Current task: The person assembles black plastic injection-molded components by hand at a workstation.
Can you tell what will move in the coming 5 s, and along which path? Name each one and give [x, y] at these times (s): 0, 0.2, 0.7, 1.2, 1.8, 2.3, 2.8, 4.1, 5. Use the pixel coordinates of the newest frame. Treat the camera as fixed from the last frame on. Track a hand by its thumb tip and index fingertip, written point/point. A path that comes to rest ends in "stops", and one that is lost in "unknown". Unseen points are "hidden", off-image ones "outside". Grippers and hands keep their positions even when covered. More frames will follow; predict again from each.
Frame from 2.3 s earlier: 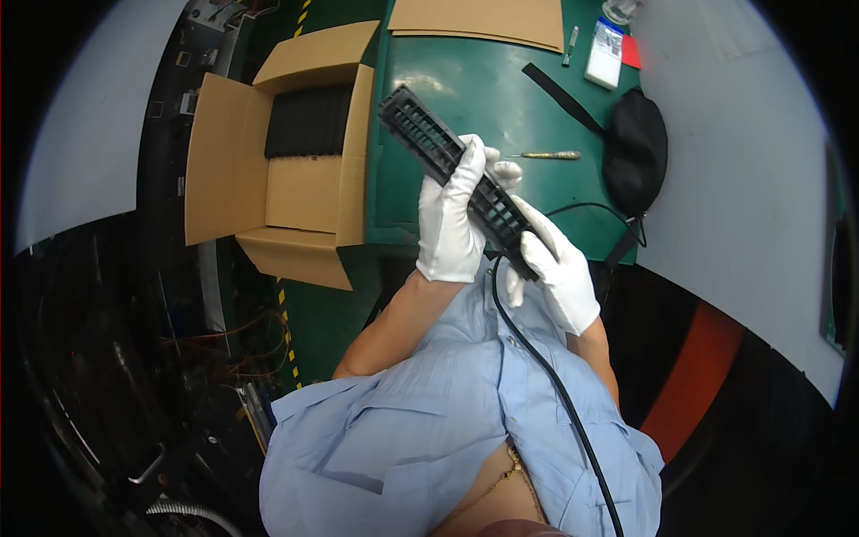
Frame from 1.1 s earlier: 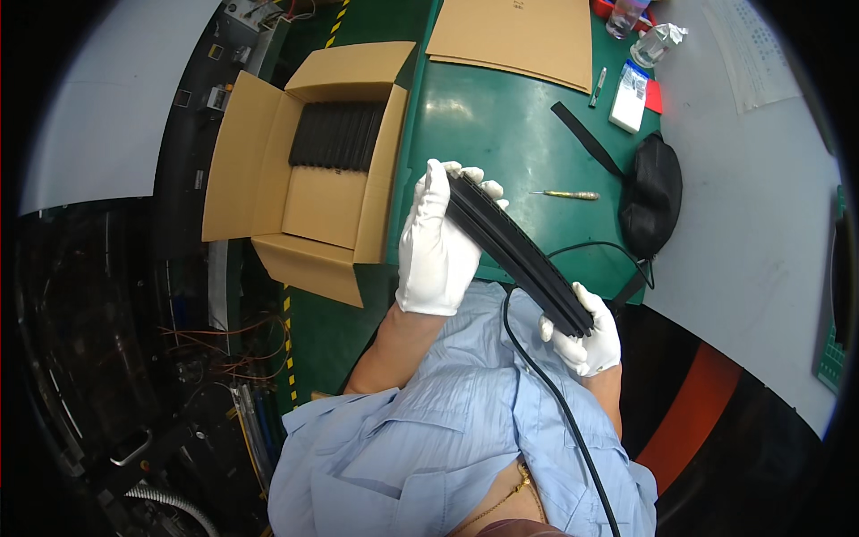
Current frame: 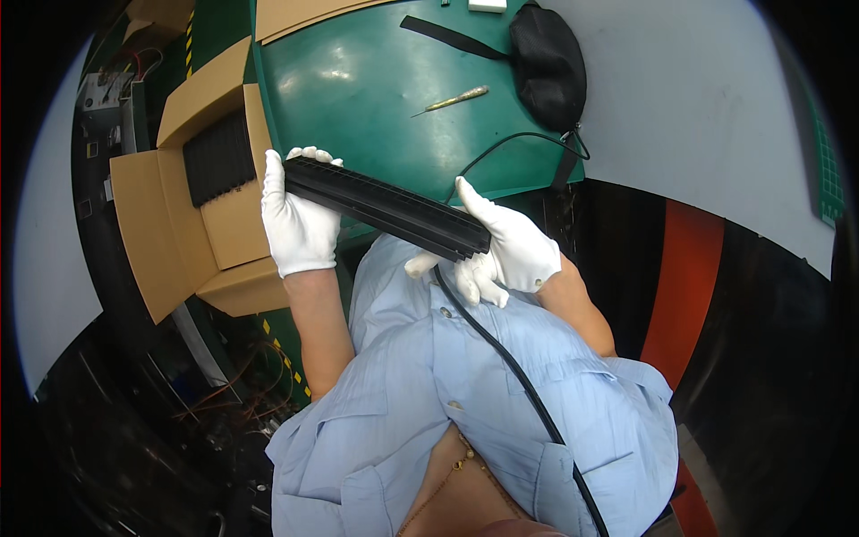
black plastic louvered vent housing: [387, 208] [386, 208] [381, 201] [390, 180] [379, 204] [382, 177] [350, 206] [378, 203] [372, 210]
left hand: [263, 160]/[296, 153] [264, 158]/[295, 153] [265, 163]/[287, 162] [251, 191]/[278, 171] [259, 246]/[247, 202] [250, 186]/[274, 130] [278, 182]/[272, 148] [351, 226]/[300, 183] [309, 229]/[279, 189]
right hand: [472, 175]/[412, 229] [468, 173]/[410, 226] [469, 168]/[412, 210] [462, 182]/[457, 145] [457, 207]/[455, 161] [454, 211]/[458, 164] [439, 297]/[439, 172] [473, 204]/[471, 159] [437, 253]/[447, 174]

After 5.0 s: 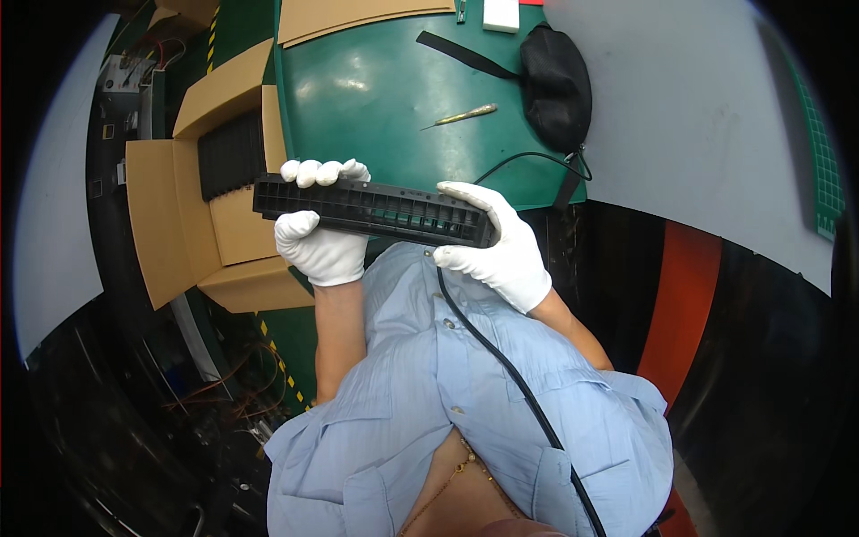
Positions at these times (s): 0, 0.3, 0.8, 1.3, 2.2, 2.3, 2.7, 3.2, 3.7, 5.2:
black plastic louvered vent housing: [373, 211] [413, 219] [391, 188] [376, 194] [384, 219] [386, 220] [380, 226] [388, 223] [397, 219] [413, 206]
left hand: [311, 224]/[287, 184] [204, 267]/[309, 177] [400, 143]/[430, 134] [328, 150]/[304, 112] [341, 186]/[318, 146] [343, 194]/[321, 146] [330, 222]/[315, 153] [339, 220]/[323, 155] [311, 188]/[322, 159] [278, 159]/[344, 154]
right hand: [432, 257]/[447, 182] [497, 229]/[484, 174] [437, 114]/[460, 38] [449, 271]/[443, 202] [456, 281]/[453, 223] [456, 287]/[452, 220] [454, 305]/[459, 212] [461, 302]/[467, 212] [480, 286]/[479, 212] [483, 269]/[486, 214]

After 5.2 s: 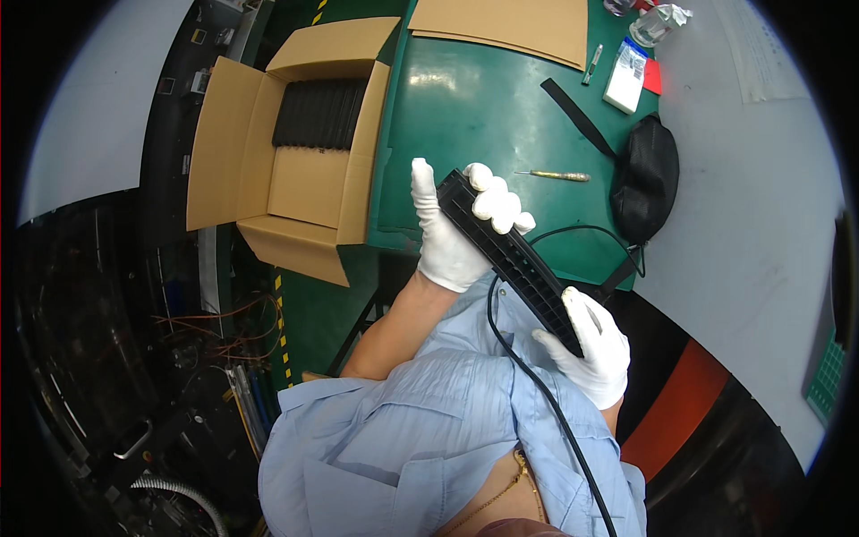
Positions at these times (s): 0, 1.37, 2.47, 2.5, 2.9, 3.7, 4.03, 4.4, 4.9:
black plastic louvered vent housing: [511, 262] [537, 253] [423, 200] [413, 198] [310, 189] [282, 193] [350, 183] [375, 175] hidden
left hand: [404, 162]/[471, 190] [447, 143]/[525, 172] [444, 186]/[427, 184] [440, 190]/[417, 189] [321, 182]/[317, 178] [283, 192]/[287, 179] [352, 195]/[341, 183] [374, 187]/[362, 179] [387, 155]/[395, 157]
right hand: [540, 333]/[565, 291] [541, 339]/[577, 273] [457, 265]/[468, 212] [445, 259]/[455, 207] [342, 228]/[339, 176] [307, 216]/[315, 187] [369, 197]/[383, 169] [522, 285]/[534, 277] [568, 522]/[552, 532]

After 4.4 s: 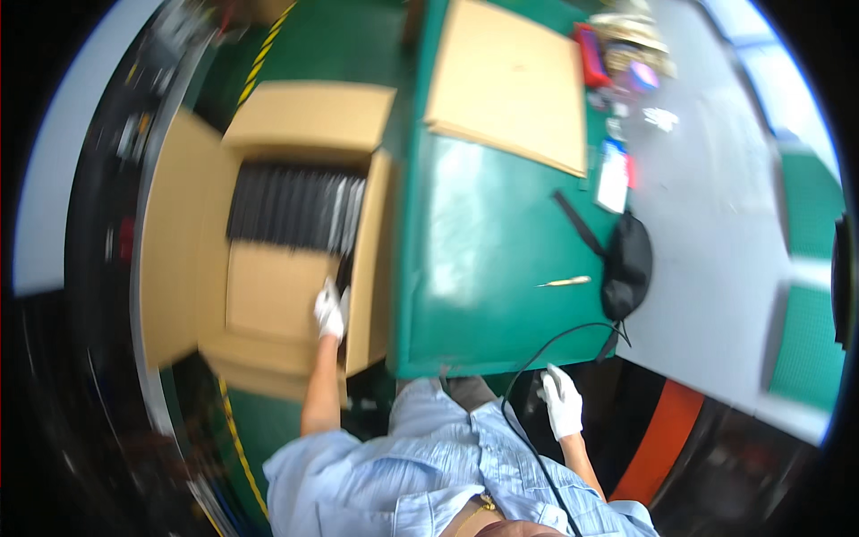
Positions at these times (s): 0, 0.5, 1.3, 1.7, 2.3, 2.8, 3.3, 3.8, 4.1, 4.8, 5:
orange sliding machine door with window: [671, 450] [671, 450] [671, 450] [790, 382] [805, 305] [760, 351] [797, 345] [802, 280] [804, 283] [791, 270] [789, 259]
left hand: [345, 290]/[328, 280] [374, 261]/[376, 260] [672, 507]/[686, 496] [708, 461]/[706, 459] [719, 427]/[713, 431] [730, 422]/[720, 421] [717, 440]/[717, 437] [714, 422]/[709, 424] [716, 432]/[709, 431] [721, 428]/[712, 425] [721, 429]/[712, 424]
right hand: [548, 381]/[550, 370] [606, 534]/outside [651, 524]/[656, 525] [748, 450]/[747, 446] [776, 440]/[775, 438] [715, 487]/[717, 480] [664, 514]/[668, 514] [781, 427]/[778, 427] [782, 421]/[780, 423] [782, 414]/[782, 415] [776, 431]/[774, 430]

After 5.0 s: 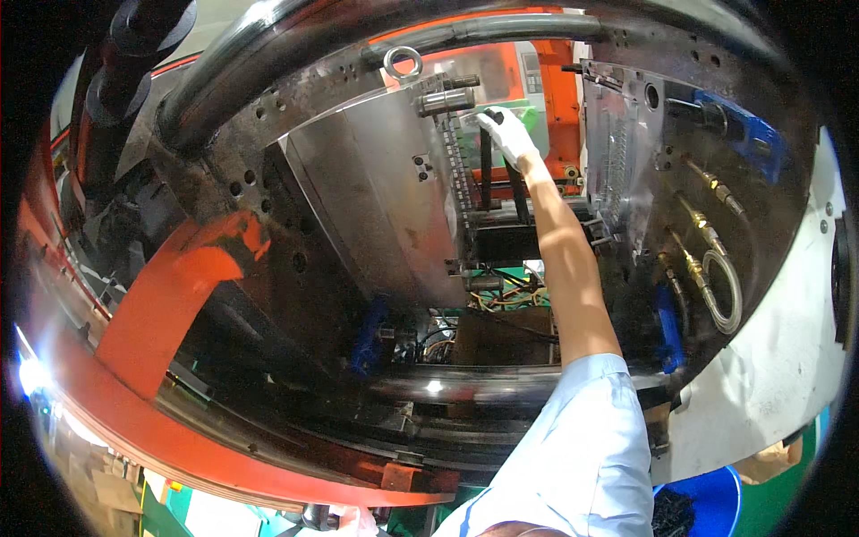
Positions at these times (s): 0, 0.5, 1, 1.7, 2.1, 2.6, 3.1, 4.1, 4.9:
orange sliding machine door with window: [168, 450] [287, 272] [524, 267] [434, 408] stops
black plastic louvered vent housing: [486, 164] [697, 403] hidden outside [622, 531] [347, 513] outside outside outside
flat black plastic grid strip: [518, 188] [603, 332] hidden hidden hidden hidden hidden outside outside
white and blue plastic package: [257, 494] [257, 494] [257, 494] [257, 494] [257, 494] [257, 494] [257, 494] [273, 475] outside
left hand: [344, 494]/[345, 505] [393, 532]/[424, 521] [667, 521]/[661, 510] [743, 488]/[736, 461] outside outside outside outside outside
right hand: [474, 118]/[482, 116] [715, 396]/[733, 329] unknown

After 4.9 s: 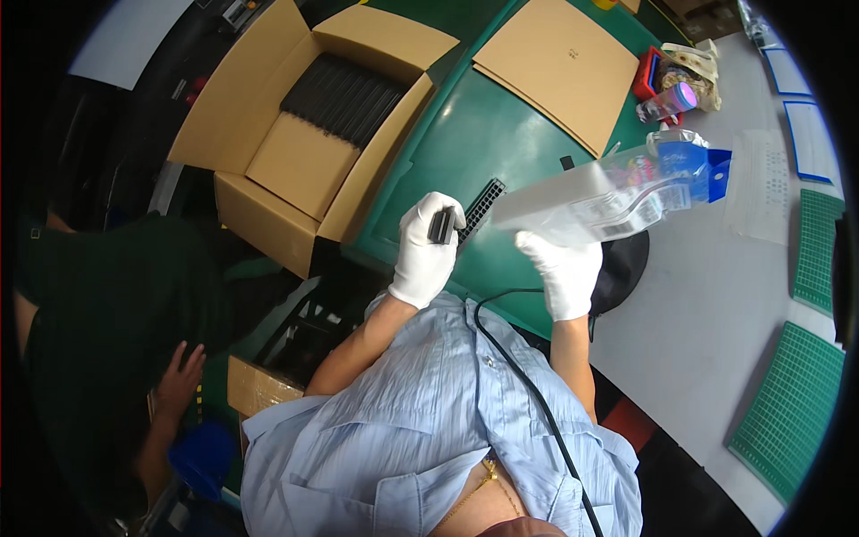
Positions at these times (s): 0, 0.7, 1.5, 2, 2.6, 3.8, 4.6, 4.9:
black plastic louvered vent housing: [442, 226] [442, 241] [455, 240] [434, 236] [465, 254] [430, 185] [425, 224] [430, 232]
white and blue plastic package: [611, 197] [567, 259] [586, 225] [644, 172] [629, 186] stops
small brass-coloured trimming knife: [545, 238] [545, 238] [545, 238] [545, 238] [538, 237] [476, 269] [442, 280] [439, 304]
left hand: [451, 229]/[455, 222] [453, 237]/[457, 234] [463, 232]/[467, 232] [441, 236]/[450, 229] [503, 314]/[514, 305] [399, 176]/[409, 167] [440, 209]/[452, 212] [448, 216]/[461, 223]
right hand: [514, 237]/[532, 213] [488, 254]/[510, 216] [501, 239]/[527, 208] [617, 186]/[624, 184] [541, 249]/[553, 230] [449, 254]/[462, 251] [455, 279]/[457, 269] [467, 304]/[454, 293]

